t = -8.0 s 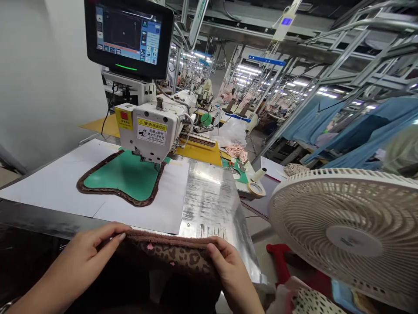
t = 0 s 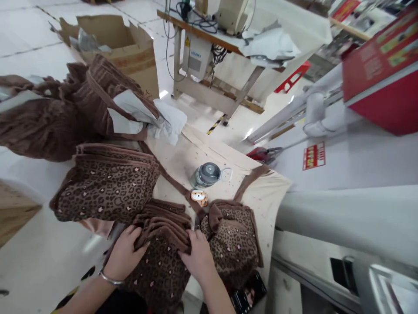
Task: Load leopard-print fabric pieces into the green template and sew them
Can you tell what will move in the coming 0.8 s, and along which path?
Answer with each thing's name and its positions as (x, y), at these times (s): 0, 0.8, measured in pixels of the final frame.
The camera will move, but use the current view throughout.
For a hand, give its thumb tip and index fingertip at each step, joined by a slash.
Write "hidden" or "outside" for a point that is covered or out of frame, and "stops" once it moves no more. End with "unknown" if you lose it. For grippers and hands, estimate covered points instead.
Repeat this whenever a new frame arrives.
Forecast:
left hand: (144, 240)/(144, 237) (134, 238)/(126, 226)
right hand: (184, 252)/(185, 231) (173, 248)/(178, 216)

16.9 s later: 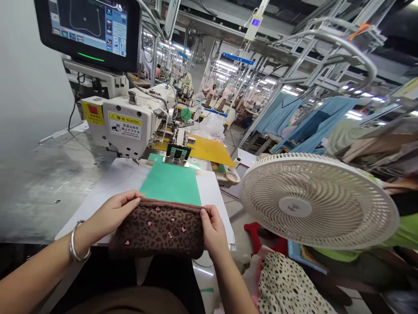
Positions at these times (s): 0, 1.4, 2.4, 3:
brown leopard-print fabric piece: (159, 229) (154, 231) (162, 239) (165, 239)
left hand: (144, 199)/(144, 204) (114, 197)/(120, 189) (133, 216)/(139, 214) (153, 239)/(165, 227)
right hand: (203, 208)/(200, 214) (202, 211)/(198, 215) (196, 224)/(196, 225) (197, 225)/(194, 218)

